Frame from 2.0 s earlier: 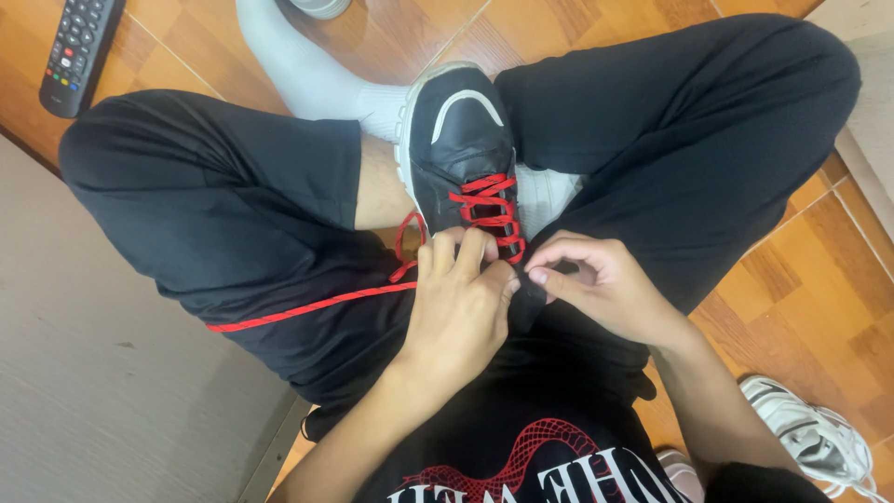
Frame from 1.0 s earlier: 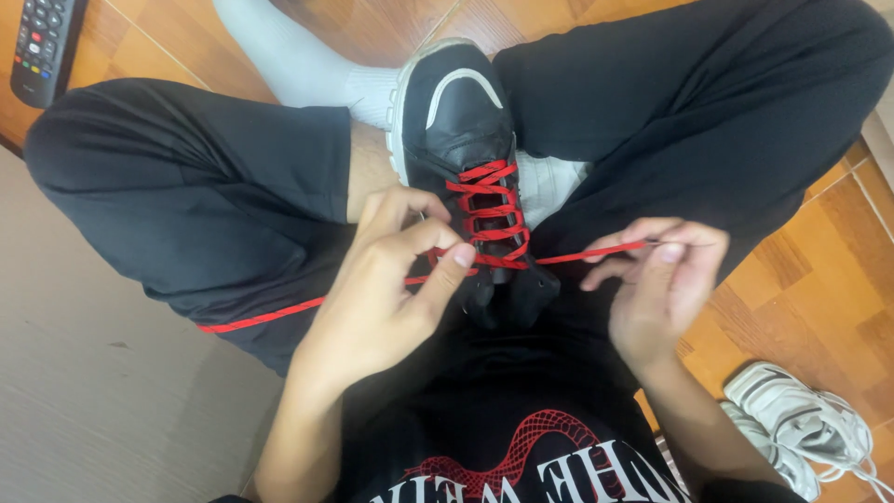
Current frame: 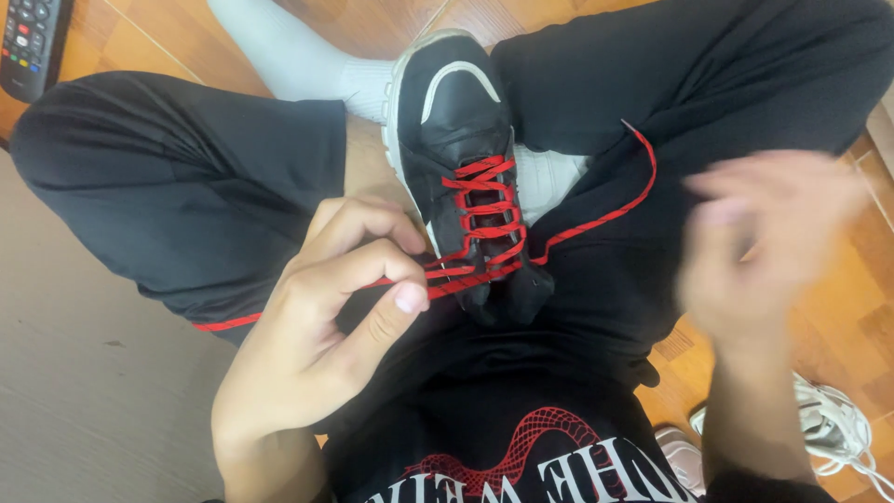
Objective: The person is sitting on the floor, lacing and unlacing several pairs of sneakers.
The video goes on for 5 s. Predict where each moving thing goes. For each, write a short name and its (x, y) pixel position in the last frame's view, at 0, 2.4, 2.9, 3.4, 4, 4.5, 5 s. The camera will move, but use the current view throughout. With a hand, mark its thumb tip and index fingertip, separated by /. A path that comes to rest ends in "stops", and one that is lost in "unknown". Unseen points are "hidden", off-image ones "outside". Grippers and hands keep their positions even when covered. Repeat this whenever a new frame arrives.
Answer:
black sneaker with white sole: (464, 168) (466, 172) (458, 167) (458, 167) (456, 169) (456, 169) (450, 151)
red shoelace: (492, 238) (493, 242) (493, 241) (487, 242) (493, 240) (488, 241) (468, 215)
left hand: (427, 294)/(419, 305) (465, 268)/(480, 248) (436, 288)/(442, 262) (437, 290)/(460, 248) (489, 303)/(467, 253) (467, 270)/(472, 258) (431, 245)/(441, 234)

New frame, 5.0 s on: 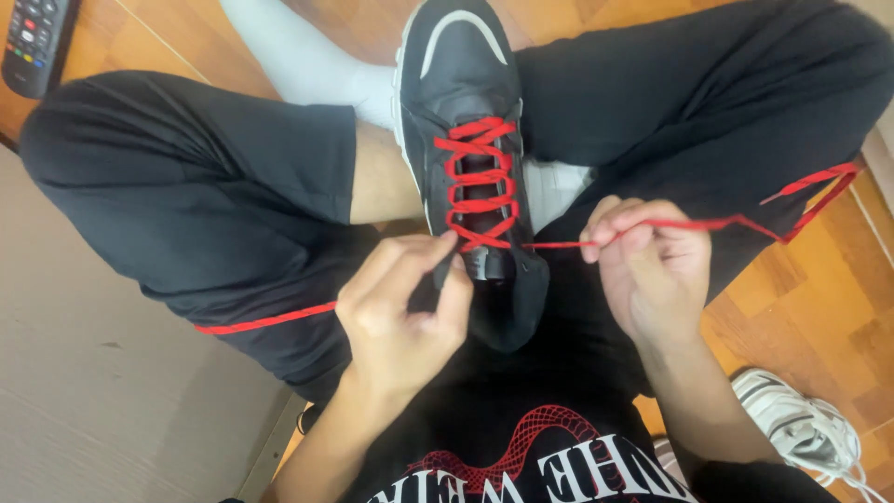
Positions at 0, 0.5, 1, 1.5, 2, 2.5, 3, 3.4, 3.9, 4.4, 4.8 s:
black sneaker with white sole: (469, 161) (440, 2) outside outside outside outside outside outside outside stops
red shoelace: (482, 224) outside outside outside outside outside outside outside outside outside outside
left hand: (450, 251)/(460, 241) (398, 12)/outside outside outside outside outside outside outside outside outside outside
right hand: (640, 225)/(617, 227) outside outside outside outside outside outside outside outside outside outside

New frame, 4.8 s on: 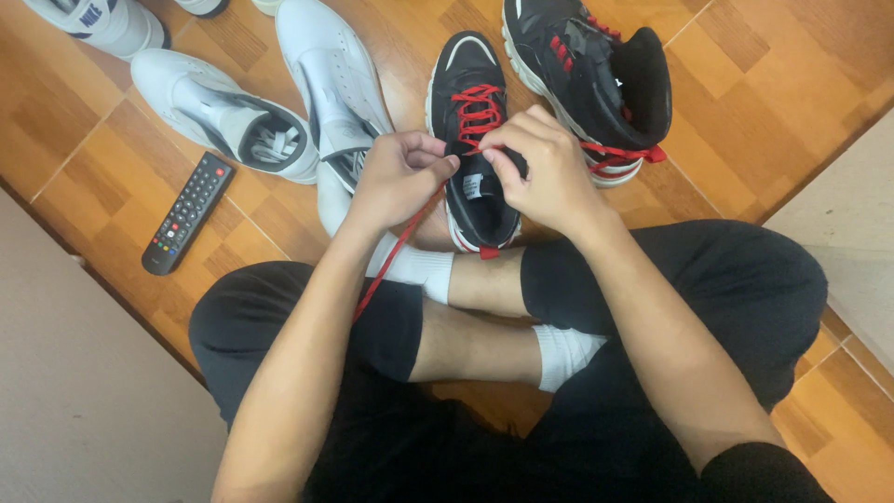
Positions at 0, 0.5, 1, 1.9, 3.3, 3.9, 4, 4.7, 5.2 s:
red shoelace: (478, 123) (482, 120) (482, 120) (472, 129) (468, 132) (467, 136) (465, 137) (468, 136) (475, 133)
left hand: (450, 166)/(447, 155) (457, 162)/(454, 149) (452, 152)/(460, 147) (371, 151)/(380, 152) (390, 180)/(396, 175) (296, 152)/(301, 148) (280, 144)/(286, 145) (281, 152)/(253, 106) (441, 159)/(442, 148)
right hand: (488, 150)/(479, 150) (485, 150)/(479, 148) (481, 151)/(475, 147) (480, 147)/(477, 144) (480, 160)/(484, 158) stops

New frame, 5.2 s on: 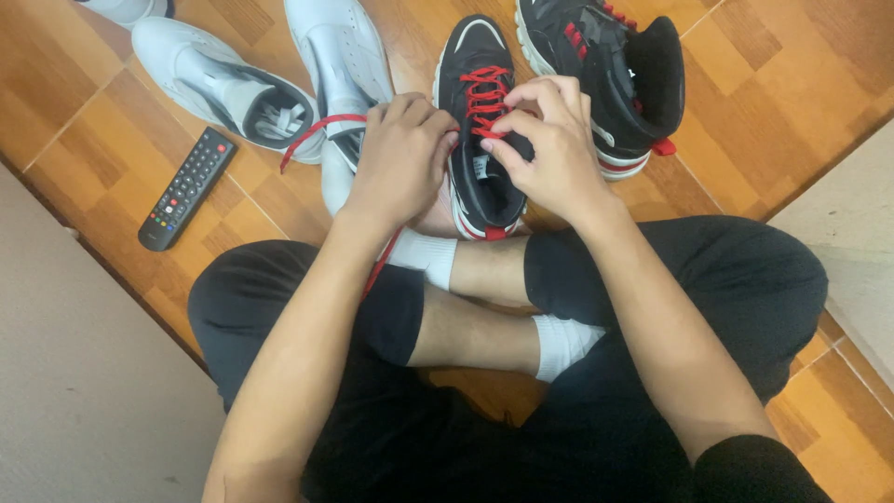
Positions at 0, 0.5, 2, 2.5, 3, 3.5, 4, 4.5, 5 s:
left hand: (449, 138)/(450, 127) (396, 135)/(402, 118) (419, 172)/(425, 140) (428, 168)/(432, 145) (428, 168)/(434, 145) (448, 153)/(453, 111) (467, 138)/(465, 108) (474, 126)/(474, 121) (470, 126)/(469, 115)
right hand: (488, 144)/(497, 136) (492, 136)/(495, 131) (497, 131)/(501, 122) (495, 149)/(497, 125) (500, 152)/(499, 126) (509, 128)/(500, 128) (500, 125)/(494, 121) (499, 119)/(493, 116) (493, 113)/(513, 120)

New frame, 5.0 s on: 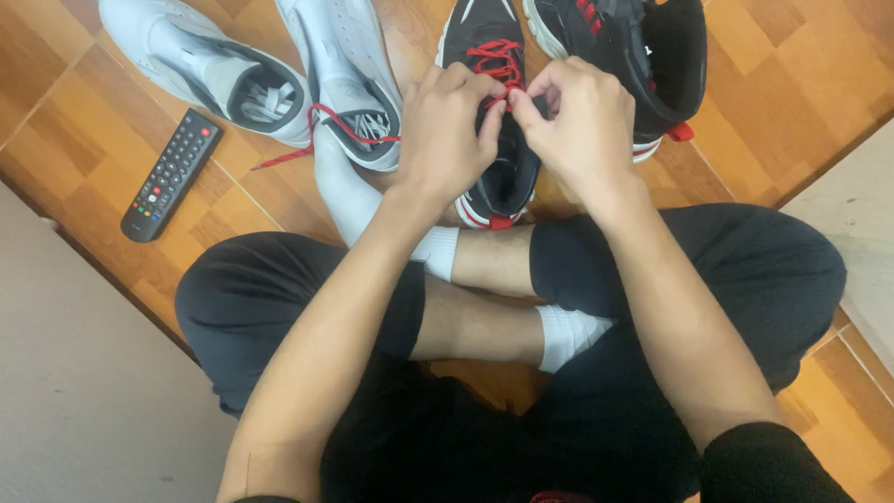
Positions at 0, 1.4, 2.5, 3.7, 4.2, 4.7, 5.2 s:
black sneaker with white sole: (494, 105) (485, 105) (496, 107) (502, 112) (502, 110) (502, 109) (502, 121)
red shoelace: (501, 81) (490, 86) (505, 90) (509, 97) (522, 97) (526, 98) (521, 110)
left hand: (497, 107)/(496, 95) (446, 126)/(443, 133) (454, 167)/(444, 183) (315, 90)/(333, 80) (170, 17)/outside (74, 13)/outside (175, 38)/(182, 3)
right hand: (520, 95)/(540, 103) (517, 130)/(523, 117) (529, 127)/(530, 109) (522, 135)/(527, 114) (522, 132)/(526, 113) (526, 135)/(526, 112) (532, 155)/(529, 125)

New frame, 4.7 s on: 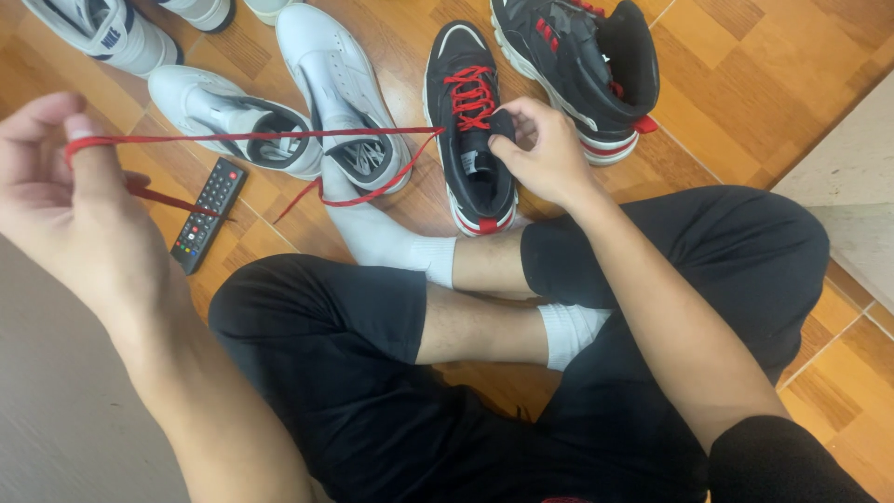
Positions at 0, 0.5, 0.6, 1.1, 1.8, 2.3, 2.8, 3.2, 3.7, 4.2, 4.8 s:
black sneaker with white sole: (469, 124) (465, 135) (465, 135) (451, 135) (464, 147) stops
red shoelace: (471, 112) (468, 124) (465, 123) (442, 125) (437, 171) (457, 159) (455, 90) (457, 102) (467, 112) (465, 66) (467, 71)
left hand: (80, 123)/(73, 101) (159, 126)/(162, 97) (200, 128)/(205, 107) (319, 129)/(335, 97) (403, 124)/(433, 147) (409, 117)/(451, 142) (307, 102)/(343, 107) (353, 109)/(393, 101) (350, 97)/(384, 75) (316, 101)/(377, 68) (380, 111)/(387, 87)
right hand: (497, 144)/(493, 123) (503, 162)/(494, 134) (508, 164)/(496, 133) (510, 145)/(496, 117) (456, 202)/(460, 184) (478, 172)/(482, 169) (739, 24)/(707, 46) (814, 43)/(793, 49) (693, 51)/(664, 87) (798, 22)/(749, 57) (812, 28)/(787, 41)

